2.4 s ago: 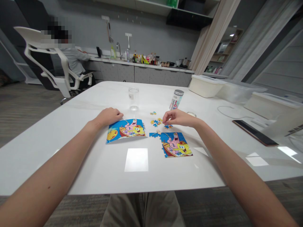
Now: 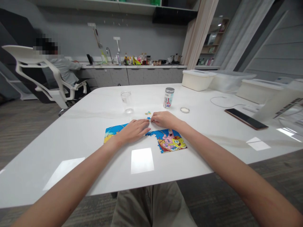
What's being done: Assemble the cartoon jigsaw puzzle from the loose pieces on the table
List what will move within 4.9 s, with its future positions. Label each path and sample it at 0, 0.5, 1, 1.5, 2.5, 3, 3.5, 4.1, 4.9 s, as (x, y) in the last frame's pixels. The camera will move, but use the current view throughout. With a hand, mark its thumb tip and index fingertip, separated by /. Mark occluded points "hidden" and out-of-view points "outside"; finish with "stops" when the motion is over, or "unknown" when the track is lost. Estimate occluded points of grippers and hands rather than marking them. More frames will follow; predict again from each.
yellow puzzle piece: hidden hidden hidden hidden (139, 123) (146, 122) (146, 122) (146, 120) (149, 125)
left hand: (150, 128)/(151, 125) (149, 129)/(148, 127) (147, 129)/(147, 127) (145, 129)/(146, 127) (140, 124)/(142, 122) (148, 122)/(143, 117) (147, 122)/(141, 117) (145, 119)/(140, 117) (141, 125)/(143, 128)
right hand: (154, 121)/(152, 122) (155, 120)/(152, 121) (155, 121)/(152, 122) (156, 121)/(152, 123) (162, 116)/(160, 114) (147, 119)/(146, 120) (147, 123)/(149, 120) (148, 120)/(147, 120) (151, 124)/(150, 125)

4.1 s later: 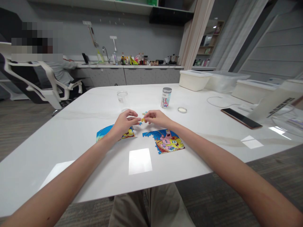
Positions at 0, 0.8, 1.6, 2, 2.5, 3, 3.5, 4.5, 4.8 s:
yellow puzzle piece: (143, 120) (146, 125) stops
left hand: (142, 119)/(137, 117) (138, 126)/(140, 128) (136, 126)/(141, 125) (136, 126)/(141, 125) (138, 126)/(141, 128) (139, 126)/(142, 125) (138, 125)/(142, 126) (137, 123)/(143, 122) (139, 123)/(143, 122)
right hand: (145, 120)/(144, 120) (149, 125)/(147, 125) (148, 124)/(145, 125) stops

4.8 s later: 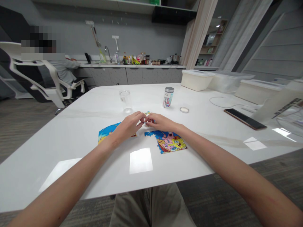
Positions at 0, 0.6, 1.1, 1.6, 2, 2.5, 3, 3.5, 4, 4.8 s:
left hand: (141, 122)/(145, 121) (144, 122)/(145, 122) (144, 122)/(146, 122) (143, 124)/(146, 125) (142, 123)/(144, 124) (139, 123)/(141, 125) stops
right hand: (146, 124)/(146, 124) (146, 122)/(146, 126) (147, 122)/(147, 124) (146, 123)/(146, 126) (146, 123)/(148, 125) (154, 119)/(153, 118) (155, 119)/(153, 119) (157, 119)/(154, 118) (159, 119)/(156, 118) (159, 121)/(155, 118)

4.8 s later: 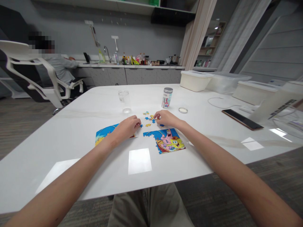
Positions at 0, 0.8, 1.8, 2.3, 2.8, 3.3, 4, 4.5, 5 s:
right hand: (158, 121)/(154, 119) (152, 119)/(150, 117) (147, 118)/(148, 115) (155, 118)/(150, 118) (151, 123)/(148, 124) (149, 125)/(148, 125) (158, 117)/(155, 117) (160, 127)/(156, 124) (157, 124)/(153, 122)

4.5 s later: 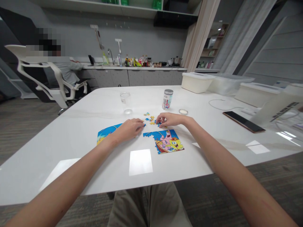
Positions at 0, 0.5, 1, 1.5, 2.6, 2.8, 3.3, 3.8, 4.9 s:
right hand: (159, 127)/(156, 124) (157, 125)/(153, 123) (163, 122)/(153, 123) (162, 126)/(154, 125) (161, 123)/(157, 123) (161, 122)/(155, 123) (164, 123)/(154, 122) (164, 123)/(155, 121) (149, 127)/(147, 120)

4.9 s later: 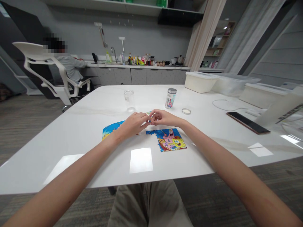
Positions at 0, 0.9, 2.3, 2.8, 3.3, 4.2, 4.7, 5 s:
left hand: (149, 123)/(149, 123) (150, 125)/(150, 125) (147, 128)/(146, 124) (148, 128)/(147, 125) (148, 127)/(149, 124) (146, 126)/(147, 124) (141, 124)/(146, 123) (142, 124)/(145, 123)
right hand: (152, 125)/(150, 118) (149, 123)/(147, 120) (158, 118)/(157, 117) (159, 118)/(157, 118) (161, 118)/(158, 118) (160, 118)/(159, 118) (159, 118)/(158, 116) (163, 118)/(158, 117)

